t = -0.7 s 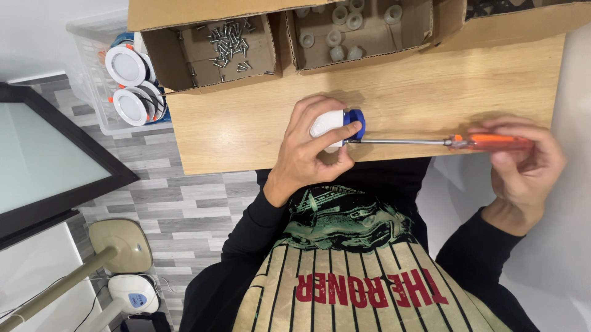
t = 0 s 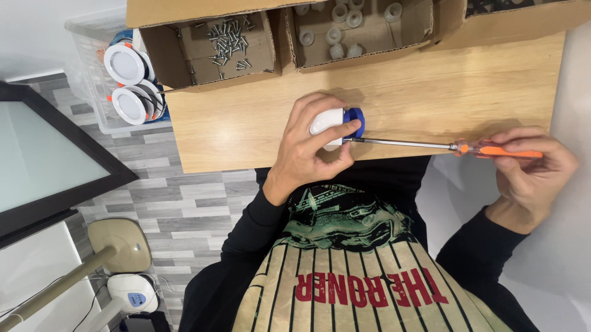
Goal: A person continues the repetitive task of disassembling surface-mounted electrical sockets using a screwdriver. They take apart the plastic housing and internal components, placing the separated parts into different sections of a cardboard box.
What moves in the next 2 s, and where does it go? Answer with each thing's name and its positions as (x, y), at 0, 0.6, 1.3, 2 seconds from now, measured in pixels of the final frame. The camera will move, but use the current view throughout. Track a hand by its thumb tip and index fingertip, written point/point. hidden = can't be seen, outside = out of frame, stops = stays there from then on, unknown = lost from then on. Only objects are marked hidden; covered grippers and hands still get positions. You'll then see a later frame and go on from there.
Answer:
orange-handled screwdriver: (452, 147) (465, 148) (481, 141) (482, 124)
small metal screw: (349, 139) (360, 140) (247, 51) hidden
left hand: (348, 137)/(357, 123) (359, 151)/(362, 148) (259, 64)/(244, 64) (361, 150)/(340, 107)
right hand: (500, 160)/(508, 148) (521, 163)/(531, 154) (540, 160)/(548, 150) (561, 136)/(555, 125)

